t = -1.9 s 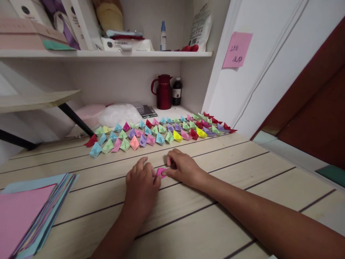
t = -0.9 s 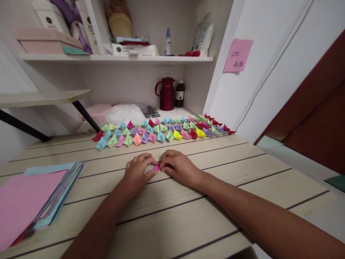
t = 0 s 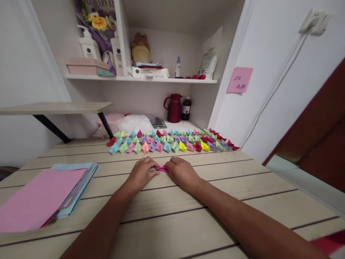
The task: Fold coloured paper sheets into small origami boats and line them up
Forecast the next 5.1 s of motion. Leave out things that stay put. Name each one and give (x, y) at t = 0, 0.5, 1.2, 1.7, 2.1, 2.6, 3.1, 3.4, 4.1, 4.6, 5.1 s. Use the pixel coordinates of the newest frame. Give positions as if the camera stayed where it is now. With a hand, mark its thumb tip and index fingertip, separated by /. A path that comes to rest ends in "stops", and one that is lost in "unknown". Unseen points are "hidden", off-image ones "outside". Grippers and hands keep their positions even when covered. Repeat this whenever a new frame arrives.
magenta origami paper boat: (162, 169) (165, 164) (165, 161) (168, 162) (171, 163) (176, 158) (173, 164) (171, 161) (169, 160) (171, 155) (171, 154)
left hand: (159, 171)/(160, 169) (160, 164)/(161, 164) (167, 163)/(165, 168) (167, 163)/(167, 169) (170, 164)/(170, 168) (170, 159)/(175, 162) (172, 158)/(175, 162) (169, 158)/(171, 160) (169, 155)/(170, 166) (170, 155)/(170, 161) (172, 157)/(172, 160)
right hand: (169, 169)/(167, 170) (171, 164)/(169, 169) (169, 161)/(170, 165) (173, 166)/(166, 162) (171, 167)/(171, 165) (177, 159)/(176, 156) (176, 160)/(173, 161) (176, 161)/(170, 151) (176, 155)/(172, 168) (173, 158)/(175, 167) (174, 158)/(176, 166)

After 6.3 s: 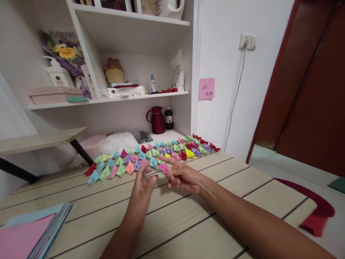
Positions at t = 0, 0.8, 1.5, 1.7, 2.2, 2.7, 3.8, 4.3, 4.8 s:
magenta origami paper boat: (163, 168) (155, 179) (159, 183) (159, 178) (158, 180) (159, 179) (161, 186) stops
left hand: (155, 175)/(150, 164) (154, 181)/(156, 183) (155, 176)/(159, 177) (160, 180)/(159, 179) (158, 180)/(159, 184) (156, 180)/(156, 176) (157, 183)/(160, 184) (155, 181)/(156, 177) (156, 184)/(159, 184)
right hand: (167, 172)/(159, 159) (160, 178)/(156, 175) (158, 179)/(163, 179) (159, 175)/(163, 176) (160, 177)/(159, 174) (161, 178)/(161, 180) (165, 181)/(163, 183) stops

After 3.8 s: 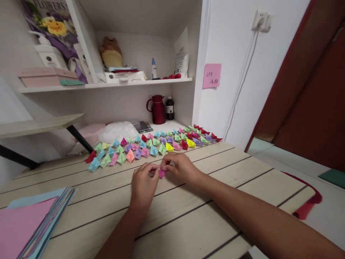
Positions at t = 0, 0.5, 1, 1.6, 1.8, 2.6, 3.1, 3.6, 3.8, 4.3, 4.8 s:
left hand: (158, 170)/(161, 171) (155, 168)/(157, 164) (156, 171)/(159, 171) (156, 168)/(158, 169) (158, 169)/(160, 170) (156, 171)/(158, 172) (152, 169)/(153, 170) (155, 170)/(156, 172) (155, 170)/(156, 172) (156, 171)/(158, 173) (157, 172)/(159, 174)
right hand: (165, 168)/(164, 170) (165, 168)/(164, 169) (166, 169)/(164, 170) (165, 168)/(165, 170) (165, 168)/(165, 170) (168, 167)/(166, 169) (164, 169)/(161, 163) (163, 173)/(160, 169) (162, 171)/(163, 168) (166, 173)/(163, 172) (167, 173)/(163, 172)

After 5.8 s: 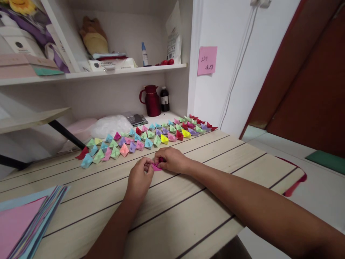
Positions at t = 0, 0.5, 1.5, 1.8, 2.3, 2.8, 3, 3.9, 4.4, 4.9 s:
magenta origami paper boat: (155, 168) (155, 168) (157, 169) (156, 169) (155, 168) (156, 168) (156, 168) (156, 161) (155, 157) (154, 156)
left hand: (150, 167)/(154, 165) (150, 168)/(151, 164) (147, 173)/(154, 171) (152, 174)/(153, 171) (152, 171)/(153, 170) (151, 171)/(154, 170) (152, 171)/(154, 170) (153, 164)/(152, 168) (151, 162)/(149, 168) (146, 158)/(143, 158)
right hand: (159, 166)/(157, 164) (160, 167)/(156, 166) (159, 168)/(158, 167) (158, 168)/(157, 166) (161, 167)/(159, 167) (159, 167)/(158, 166) (159, 167)/(157, 166) (158, 152)/(161, 162) (154, 161)/(158, 154) (156, 157)/(157, 146)

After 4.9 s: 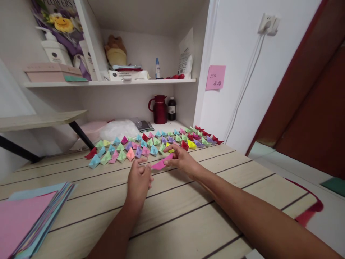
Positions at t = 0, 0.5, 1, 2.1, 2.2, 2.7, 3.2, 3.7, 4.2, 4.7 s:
magenta origami paper boat: (161, 163) (163, 166) (153, 163) (158, 166) (159, 166) (164, 171) (162, 173) (162, 175) (162, 174) (165, 175)
left hand: (153, 164)/(150, 164) (162, 171)/(161, 171) (154, 165)/(153, 166) (159, 167)/(161, 169) (160, 167)/(161, 169) (165, 168)/(164, 175) (163, 176)/(160, 180) (162, 180)/(158, 176) (161, 180)/(160, 178) (162, 180)/(165, 184)
right hand: (163, 164)/(165, 154) (163, 170)/(158, 162) (163, 159)/(159, 168) (158, 164)/(161, 173) (159, 162)/(163, 172) (161, 162)/(166, 170) (164, 176)/(159, 158) (170, 177)/(167, 172) (172, 172)/(169, 169) (171, 170)/(168, 170)

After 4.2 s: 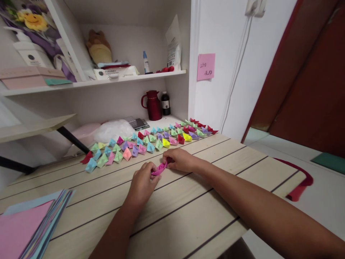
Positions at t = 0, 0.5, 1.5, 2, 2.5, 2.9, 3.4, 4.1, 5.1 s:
magenta origami paper boat: (160, 170) (163, 171) (162, 168) (148, 160) (61, 153) (39, 172) (62, 179) (74, 173) (79, 171)
left hand: (158, 177)/(157, 175) (160, 176)/(162, 180) (158, 178)/(158, 172) (143, 170)/(144, 173) (56, 166)/(58, 166) (42, 172)/(37, 172) (55, 187)/(54, 192) (68, 180)/(70, 183) (77, 176)/(76, 174)
right hand: (169, 167)/(166, 165) (168, 165)/(165, 166) (173, 157)/(164, 151) (167, 161)/(162, 161) (149, 184)/(145, 187) (148, 183)/(145, 188) stops

